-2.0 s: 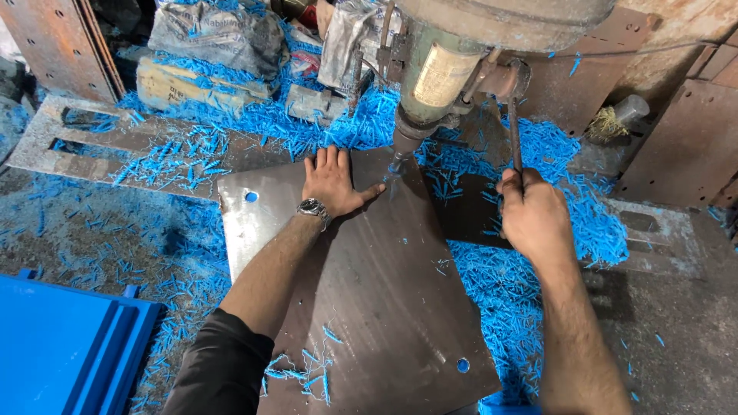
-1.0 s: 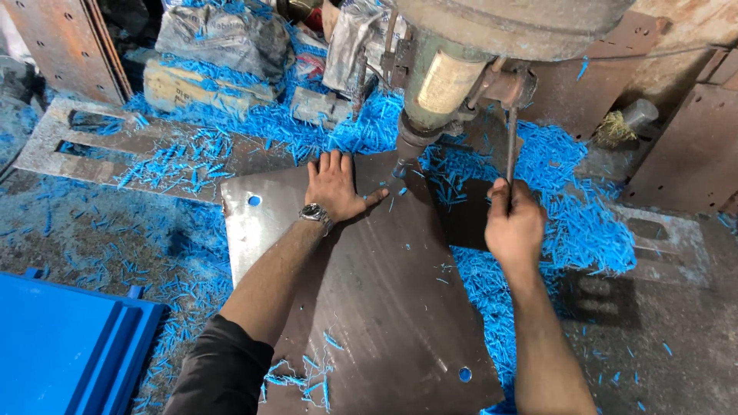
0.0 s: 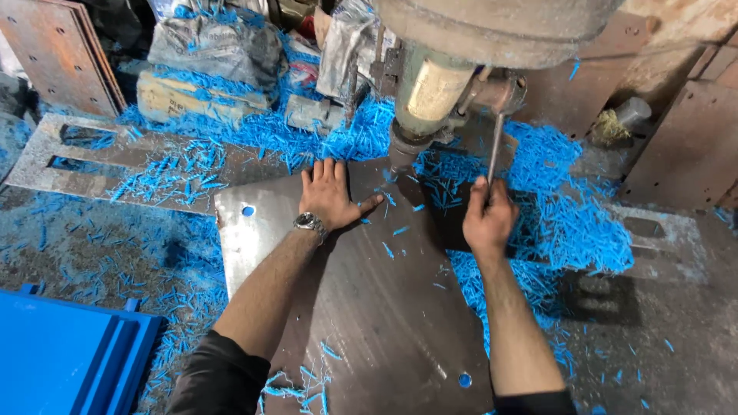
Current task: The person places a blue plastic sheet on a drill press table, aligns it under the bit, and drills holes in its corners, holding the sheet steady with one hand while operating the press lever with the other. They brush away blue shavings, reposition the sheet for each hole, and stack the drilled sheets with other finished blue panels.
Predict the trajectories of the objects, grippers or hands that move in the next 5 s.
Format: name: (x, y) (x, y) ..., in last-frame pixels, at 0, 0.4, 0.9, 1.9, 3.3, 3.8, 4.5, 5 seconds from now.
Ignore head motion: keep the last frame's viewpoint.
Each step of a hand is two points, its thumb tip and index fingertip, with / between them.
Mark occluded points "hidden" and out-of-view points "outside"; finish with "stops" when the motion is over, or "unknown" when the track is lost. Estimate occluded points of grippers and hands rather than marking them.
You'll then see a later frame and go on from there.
drill press feed lever with black knob: (496, 148) (491, 154) (488, 154) (488, 147) (483, 126) (481, 123) (484, 118) (491, 122)
right hand: (481, 183)/(475, 199) (471, 182)/(468, 202) (466, 187)/(461, 204) (465, 176)/(461, 189) (471, 143)/(469, 148) (477, 119)/(470, 115) (483, 106)/(480, 113) (475, 106)/(469, 96)

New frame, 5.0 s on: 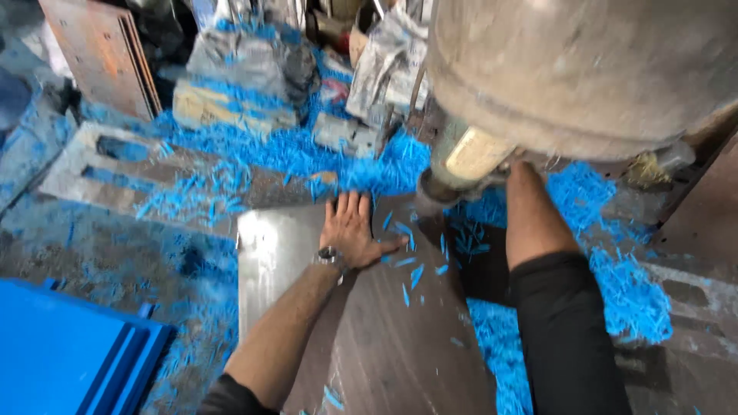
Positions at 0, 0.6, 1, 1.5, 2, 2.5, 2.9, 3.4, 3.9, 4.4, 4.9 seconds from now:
brown template plate with blue plastic sheet beneath: (366, 334) (363, 340) (365, 345) (353, 370) (344, 369) (258, 368) (266, 374) (267, 372) (286, 387) (256, 375) (253, 366)
drill press feed lever with black knob: (537, 168) (606, 241) (639, 165) stops
left hand: (404, 242)/(366, 195) (406, 242)/(362, 196) (406, 245)/(363, 199) (399, 316)/(368, 260) outside outside outside/(100, 403) outside/(101, 397) (138, 402)/(128, 369) outside/(71, 402) outside/(70, 397)
right hand: (512, 139)/(507, 128) (716, 281)/(598, 301) (625, 227)/(570, 230) (461, 377)/(482, 360) (457, 367)/(468, 357) outside outside (422, 341)/(442, 330) outside/(468, 400) (351, 235)/(347, 214) (464, 247)/(479, 233)

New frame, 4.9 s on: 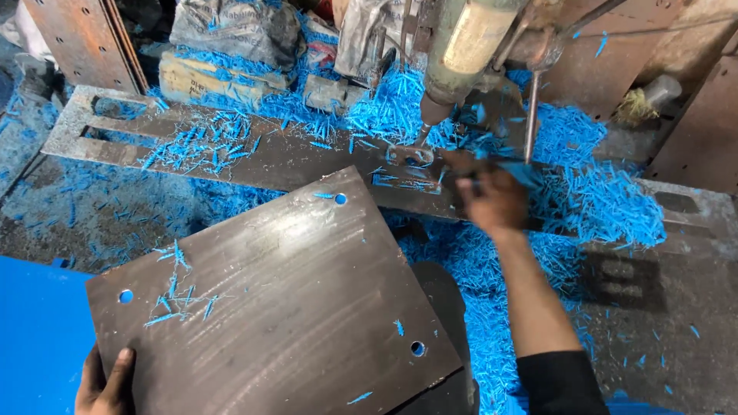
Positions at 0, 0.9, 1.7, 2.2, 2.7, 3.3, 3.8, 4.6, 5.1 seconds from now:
brown template plate with blue plastic sheet beneath: (274, 314) (295, 310) (346, 277) (346, 270) stops
drill press feed lever with black knob: (594, 14) (594, 14) (594, 14) (594, 14) (594, 14) (594, 14) outside (569, 122) (556, 126)
left hand: (126, 360)/(108, 341) (152, 343)/(135, 325) (218, 280)/(203, 263) (221, 273)/(204, 257) (226, 271)/(205, 256) (254, 248)/(214, 222) (405, 176)/(370, 139) (411, 178)/(365, 144) (411, 178)/(365, 142)
right hand: (465, 182)/(479, 168) (514, 241)/(528, 227) (495, 341)/(514, 291) (494, 324)/(509, 280) (498, 322)/(512, 278) (512, 299)/(531, 251) outside (580, 178)/(580, 171) (557, 188)/(566, 184)

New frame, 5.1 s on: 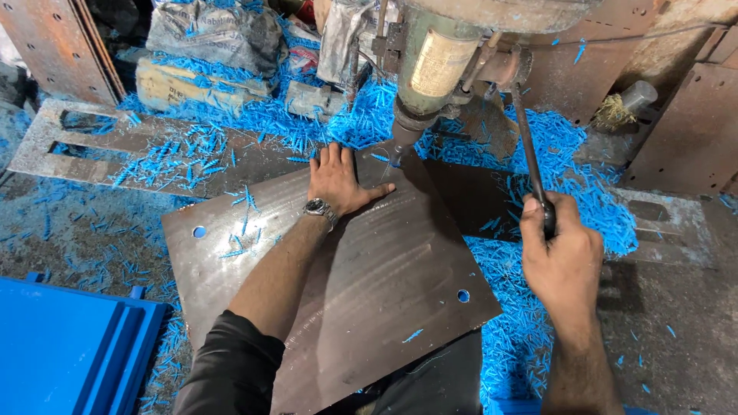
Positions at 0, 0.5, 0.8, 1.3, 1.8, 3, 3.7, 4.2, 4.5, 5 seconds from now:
drill press feed lever with black knob: (528, 148) (537, 146) (553, 136) (541, 140) (533, 145) (523, 138) (521, 131) (518, 133) (515, 134) (511, 135)
right hand: (531, 206)/(540, 201) (546, 200)/(554, 195) (571, 182)/(573, 185) (557, 197)/(566, 189) (542, 206)/(554, 200) (529, 200)/(549, 212) (514, 175)/(508, 199) (510, 175)/(502, 200) (505, 175)/(498, 202) (500, 177)/(497, 195)

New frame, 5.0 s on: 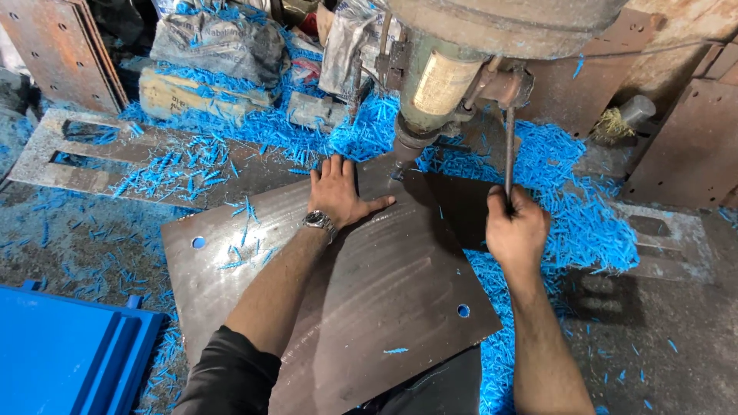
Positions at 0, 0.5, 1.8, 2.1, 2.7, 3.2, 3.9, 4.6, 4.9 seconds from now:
drill press feed lever with black knob: (510, 150) (508, 151) (498, 147) (495, 148) (492, 147) (493, 143) (490, 138) (488, 131) (489, 129)
right hand: (498, 192)/(496, 209) (494, 192)/(491, 209) (479, 176)/(478, 197) (477, 180)/(474, 199) (462, 182)/(464, 198) (471, 171)/(467, 186) (467, 158)/(463, 173) (468, 145)/(463, 159) (470, 138)/(465, 149)

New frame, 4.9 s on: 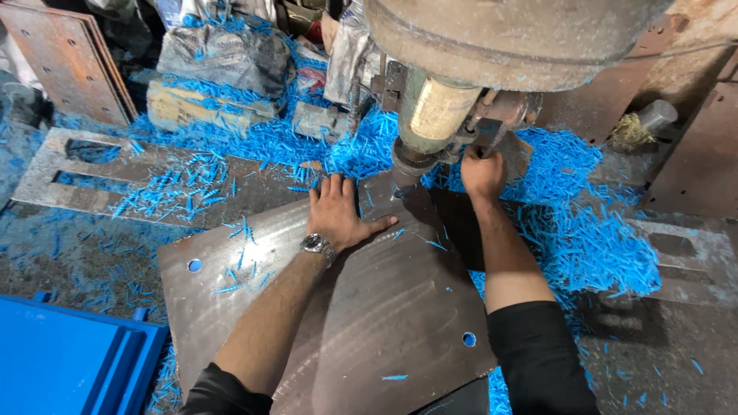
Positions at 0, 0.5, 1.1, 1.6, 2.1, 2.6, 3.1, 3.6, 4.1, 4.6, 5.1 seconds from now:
brown template plate with blue plastic sheet beneath: (327, 310) (332, 309) (332, 309) (333, 309) (331, 307) (330, 305) (333, 308) (345, 341) (353, 405) (352, 405) (349, 400)
drill press feed lever with black knob: (496, 139) (494, 136) (495, 130) (490, 128) (488, 129) (500, 125) (553, 158) (633, 103) (633, 103) hidden hidden
left hand: (392, 224)/(351, 183) (395, 222)/(352, 183) (395, 223)/(353, 183) (394, 223)/(352, 183) (390, 221)/(349, 182) (391, 219)/(348, 179) (396, 219)/(348, 179) (415, 258)/(377, 209) (500, 385)/(468, 303) outside outside
right hand: (476, 149)/(471, 160) (479, 148)/(479, 154) (476, 130)/(482, 133) (488, 118)/(490, 124) (510, 112)/(502, 94) (484, 131)/(497, 125) (604, 255)/(549, 240) (534, 227)/(516, 232) (534, 346)/(524, 354) (500, 333)/(507, 315) (525, 293)/(512, 296)

